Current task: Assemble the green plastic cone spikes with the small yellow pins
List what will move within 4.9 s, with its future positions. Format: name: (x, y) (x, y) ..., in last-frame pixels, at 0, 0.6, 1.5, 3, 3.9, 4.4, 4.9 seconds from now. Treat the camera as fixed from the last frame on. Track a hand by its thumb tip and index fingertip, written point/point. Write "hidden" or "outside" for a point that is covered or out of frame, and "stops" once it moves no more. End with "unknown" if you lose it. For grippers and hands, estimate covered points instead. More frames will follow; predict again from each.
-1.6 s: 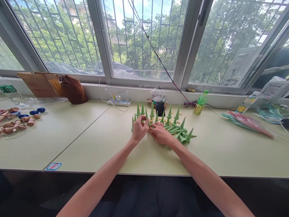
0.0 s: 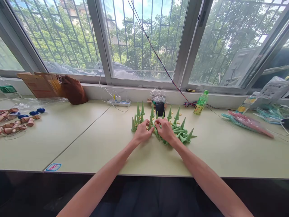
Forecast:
small yellow pin: (154, 123) (155, 123) (154, 124) (150, 127) (149, 127) (151, 126) (153, 125)
left hand: (154, 128)/(151, 126) (152, 130)/(151, 129) (152, 125)/(150, 123) (148, 123)/(149, 126) (149, 123)/(147, 128) (152, 122)/(147, 128) (154, 123)/(150, 126)
right hand: (157, 124)/(155, 125) (157, 123)/(156, 123) (157, 123)/(156, 125) (150, 130)/(151, 131) (149, 129)/(155, 135) (152, 127)/(153, 129) (155, 124)/(157, 129)

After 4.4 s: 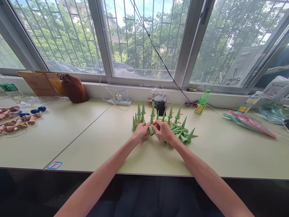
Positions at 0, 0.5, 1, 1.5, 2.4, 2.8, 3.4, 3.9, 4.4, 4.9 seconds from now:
green plastic cone spike: (146, 125) hidden hidden hidden (152, 125) (152, 125) (151, 121) stops
left hand: (153, 121)/(148, 127) (154, 122)/(151, 126) (154, 121)/(150, 125) (153, 122)/(151, 126) (154, 123)/(155, 126) (156, 123)/(154, 128) (159, 124)/(156, 125) (157, 123)/(155, 126) (158, 126)/(157, 125) (159, 125)/(156, 126)
right hand: (153, 126)/(154, 128) (155, 124)/(157, 128) (154, 123)/(157, 129) (156, 123)/(157, 128) (157, 121)/(159, 126) (157, 120)/(159, 126) (157, 120)/(159, 126) (157, 121)/(156, 124) (156, 120)/(159, 126) (156, 119)/(162, 127)

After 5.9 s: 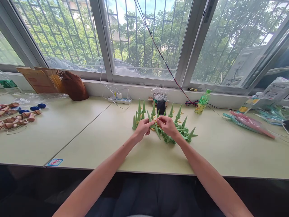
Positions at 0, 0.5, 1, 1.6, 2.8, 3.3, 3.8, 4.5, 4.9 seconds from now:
right hand: (157, 120)/(156, 123) (157, 118)/(160, 126) (157, 119)/(159, 125) (157, 118)/(160, 126) (158, 117)/(159, 124) (157, 119)/(160, 126) (157, 118)/(157, 123) (156, 119)/(159, 125) (157, 118)/(161, 126)

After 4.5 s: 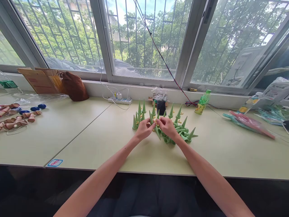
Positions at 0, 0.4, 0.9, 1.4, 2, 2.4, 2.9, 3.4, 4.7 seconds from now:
green plastic cone spike: (151, 119) (151, 118) (150, 118) (151, 118) (150, 118) (151, 119) (152, 119) (151, 119) (155, 125)
right hand: (156, 119)/(159, 125) (157, 118)/(161, 127) (156, 120)/(157, 124) (157, 119)/(163, 127) (156, 119)/(160, 125) (157, 120)/(162, 126) (157, 119)/(162, 126) (157, 120)/(160, 127) (162, 115)/(163, 123)

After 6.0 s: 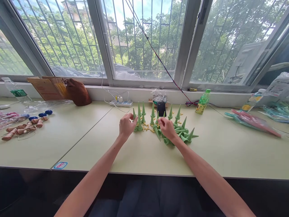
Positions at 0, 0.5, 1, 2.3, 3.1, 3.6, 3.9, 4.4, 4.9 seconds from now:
small yellow pin: hidden hidden hidden (155, 120) (153, 124) (150, 127) stops
left hand: (137, 117)/(134, 120) (137, 118)/(135, 121) (152, 124)/(155, 122) (153, 132)/(158, 129) (151, 122)/(150, 123) (149, 119)/(149, 119) (149, 119)/(149, 120) stops
right hand: (158, 119)/(162, 126) (158, 120)/(162, 126) (159, 119)/(162, 125) (156, 118)/(158, 122) (155, 124)/(156, 126) (153, 131)/(152, 130) (154, 132)/(152, 132) stops

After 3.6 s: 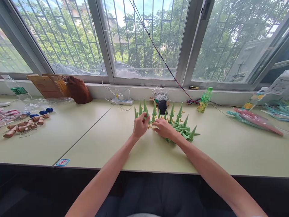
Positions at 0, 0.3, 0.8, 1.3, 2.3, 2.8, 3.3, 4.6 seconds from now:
small yellow pin: (151, 125) (151, 126) (152, 126) (152, 126) (156, 122) stops
left hand: (150, 117)/(150, 117) (151, 117)/(150, 118) (151, 118)/(150, 118) (151, 118)/(150, 120) (153, 119)/(151, 123) (155, 120)/(151, 123) (155, 119)/(150, 123) (153, 117)/(148, 122)
right hand: (154, 129)/(153, 128) (155, 130)/(152, 130) (155, 130)/(152, 129) (154, 129)/(154, 131) (158, 119)/(156, 120) (157, 118)/(154, 120) (157, 119)/(156, 121) (156, 120)/(155, 123)

